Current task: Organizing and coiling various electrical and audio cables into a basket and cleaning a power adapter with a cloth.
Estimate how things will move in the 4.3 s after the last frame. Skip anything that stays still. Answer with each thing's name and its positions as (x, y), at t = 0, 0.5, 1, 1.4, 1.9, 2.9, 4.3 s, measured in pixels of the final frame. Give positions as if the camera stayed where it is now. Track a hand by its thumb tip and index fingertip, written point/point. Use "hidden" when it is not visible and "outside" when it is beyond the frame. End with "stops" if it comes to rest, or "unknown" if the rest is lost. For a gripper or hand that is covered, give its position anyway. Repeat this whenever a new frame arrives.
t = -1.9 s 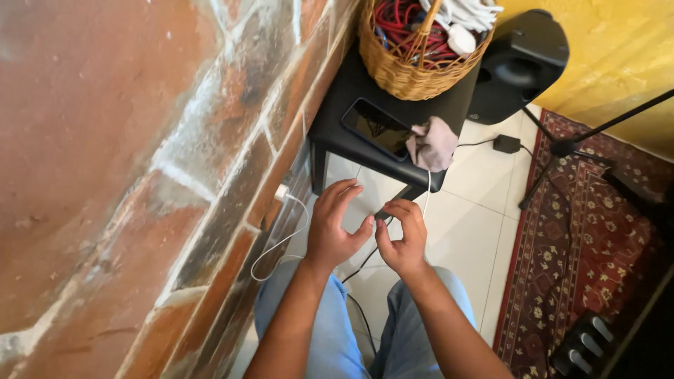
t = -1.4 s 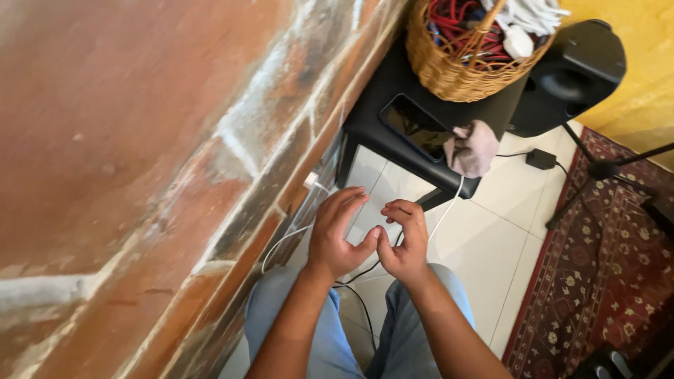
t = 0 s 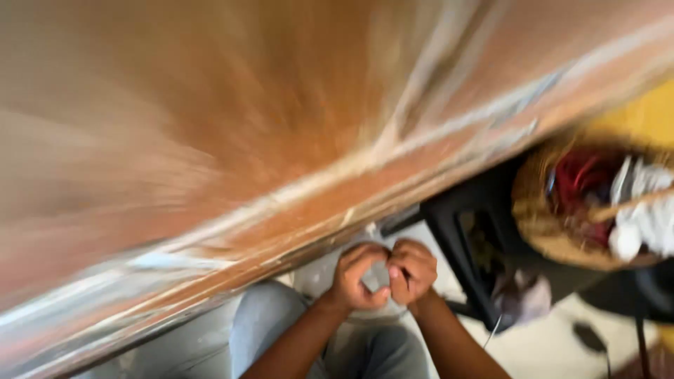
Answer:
black power adapter with cable: (589, 337) (589, 337) (589, 337) (589, 337) (589, 337) (319, 323) (365, 334)
left hand: (392, 282)/(386, 253) (376, 308)/(356, 278) (303, 322)/(285, 306) (285, 315)/(277, 310) (306, 313)/(300, 309) (309, 324)/(308, 313) (360, 332)/(359, 338)
right hand: (390, 268)/(388, 268) (374, 280)/(373, 276) (317, 309)/(313, 302) (305, 319)/(299, 310) (315, 316)/(313, 307) (327, 324)/(326, 318) (372, 332)/(369, 330)

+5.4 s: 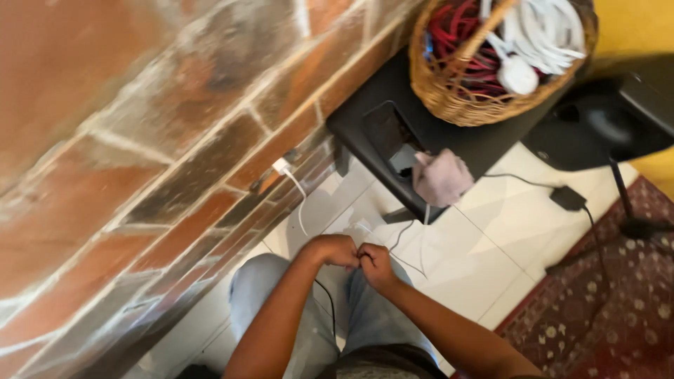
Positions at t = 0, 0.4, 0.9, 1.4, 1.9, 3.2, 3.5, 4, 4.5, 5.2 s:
black power adapter with cable: (359, 256) (360, 264) (380, 281) (417, 303) (467, 341) (500, 308) (516, 316) (591, 219) (597, 221) outside
pale pink cloth: (441, 177) (441, 177) (441, 177) (441, 177) (441, 177) (441, 177) (441, 177) (423, 169) (440, 165) outside
left hand: (354, 268)/(346, 269) (356, 270)/(352, 271) (379, 279)/(371, 275) (415, 304)/(410, 297) (452, 326)/(448, 331) (482, 296)/(475, 301) (495, 302)/(482, 304) (438, 274)/(438, 271) (435, 260)/(439, 257) (576, 328)/(607, 328)
right hand: (365, 255)/(359, 257) (367, 259)/(365, 264) (404, 283)/(395, 278) (442, 310)/(433, 296) (480, 344)/(480, 326) (497, 306)/(507, 292) (508, 312)/(510, 289) (420, 205)/(415, 181) (437, 193)/(439, 185) (667, 352)/outside

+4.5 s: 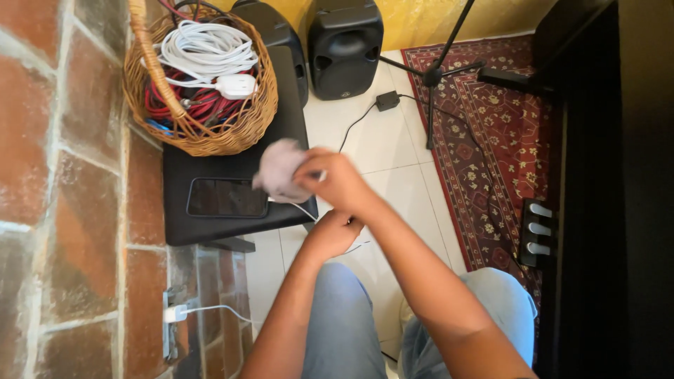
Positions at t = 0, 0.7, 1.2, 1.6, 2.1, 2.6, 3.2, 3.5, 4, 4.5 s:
black power adapter with cable: (386, 101) (444, 61) (449, 131) (546, 20) outside outside outside outside outside outside
pale pink cloth: (282, 171) (492, 87) (487, 103) (644, 22) outside outside outside outside outside outside
left hand: (360, 221)/(361, 216) (440, 166)/(449, 147) (459, 152)/(444, 134) (578, 63)/(558, 5) outside unknown
right hand: (301, 188)/(295, 181) (477, 126)/(495, 127) (495, 145)/(490, 127) (620, 131)/outside outside outside outside outside outside outside

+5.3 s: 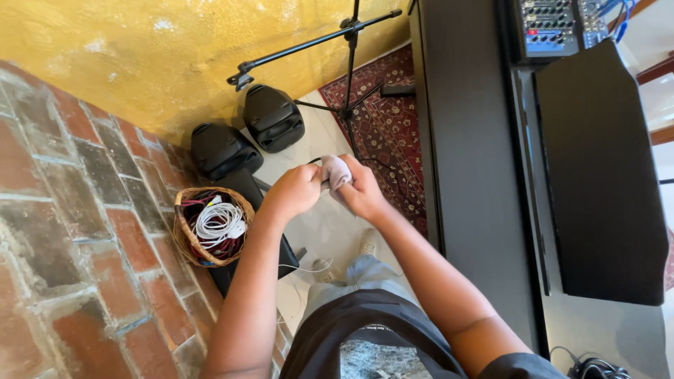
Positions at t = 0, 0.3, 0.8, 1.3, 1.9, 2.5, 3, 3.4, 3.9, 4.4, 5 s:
black power adapter with cable: (318, 162) (333, 171) (323, 165) (307, 168) (302, 168) (304, 140) (320, 124) (332, 138) (329, 149) (323, 146) (331, 148)
pale pink cloth: (336, 174) (345, 163) (336, 170) (316, 186) (330, 171) (338, 171) (348, 145) (367, 152) (366, 151) (364, 153) (354, 157)
left hand: (324, 170)/(319, 182) (344, 175)/(337, 190) (319, 173)/(328, 188) (307, 181)/(309, 195) (292, 147)/(307, 148) (327, 146)/(318, 149) (341, 123)/(331, 134) (354, 137)/(340, 150) (347, 156)/(337, 158) (338, 151)/(334, 153) (344, 150)/(341, 153)
right hand: (337, 179)/(329, 168) (342, 172)/(337, 157) (332, 180)/(329, 166) (307, 190)/(305, 179) (328, 173)/(326, 146) (338, 176)/(330, 163) (348, 147)/(340, 133) (374, 152)/(366, 139) (377, 153)/(372, 141) (368, 150)/(368, 146) (358, 158)/(357, 151)

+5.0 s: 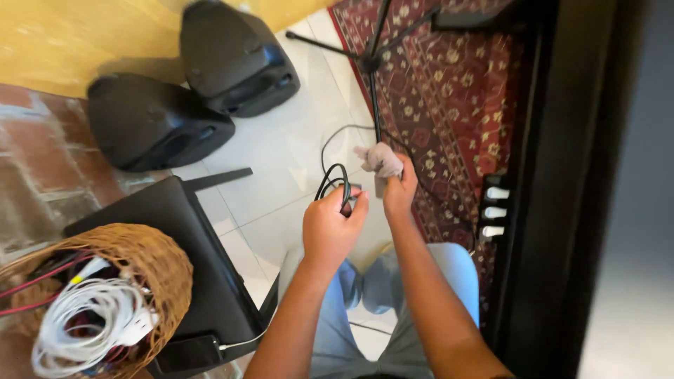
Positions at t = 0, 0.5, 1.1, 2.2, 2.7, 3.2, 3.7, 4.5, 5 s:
black power adapter with cable: (339, 186) (354, 174) (366, 189) (372, 186) (371, 190) (370, 190) (366, 187) (343, 158) (367, 196)
pale pink cloth: (381, 162) (389, 167) (377, 171) (374, 167) (374, 167) (374, 167) (365, 168) (388, 178) (408, 180)
left hand: (366, 195)/(360, 198) (366, 168)/(362, 171) (360, 165)/(356, 167) (376, 139)/(378, 129) (377, 140)/(377, 133) (359, 158)/(364, 155) (366, 155)/(358, 153) (354, 163)/(349, 172) (365, 199)/(360, 204)
right hand: (389, 168)/(388, 156) (395, 174)/(396, 165) (391, 177)/(389, 165) (383, 144)/(389, 136) (382, 147)/(389, 141) (383, 145)/(390, 138) (375, 171)/(376, 165) (413, 173)/(405, 166) (432, 165)/(426, 180)

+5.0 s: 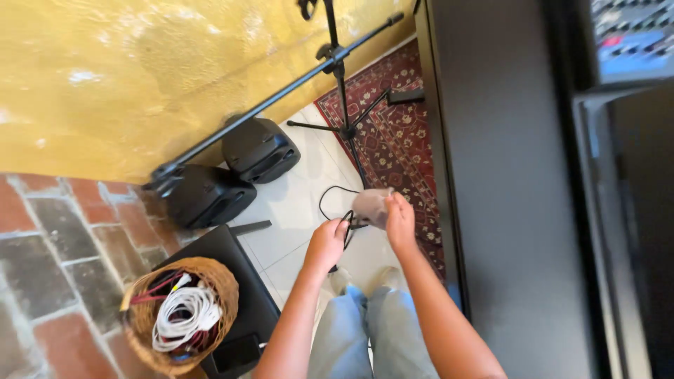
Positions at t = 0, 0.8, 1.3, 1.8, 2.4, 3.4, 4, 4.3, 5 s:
black power adapter with cable: (349, 221) (320, 314) (323, 322) (296, 307) (308, 318) (280, 307) (311, 264) (299, 274) (300, 263)
pale pink cloth: (372, 206) (400, 278) (348, 279) (333, 306) (341, 301) (369, 269) outside (362, 343) (373, 261)
left hand: (345, 222)/(344, 227) (347, 252)/(360, 263) (281, 308)/(308, 331) (199, 325)/(238, 319) (350, 308)/(321, 305) (213, 336)/(242, 351) (349, 272)/(335, 252) (371, 315)/(351, 316) outside
right hand: (389, 196)/(387, 206) (359, 260)/(339, 234) (346, 254)/(339, 253) (340, 266)/(330, 261) (364, 276)/(348, 264) (376, 230)/(371, 231) (358, 323)/(350, 310) (378, 293)/(359, 287) (378, 233)/(374, 233)

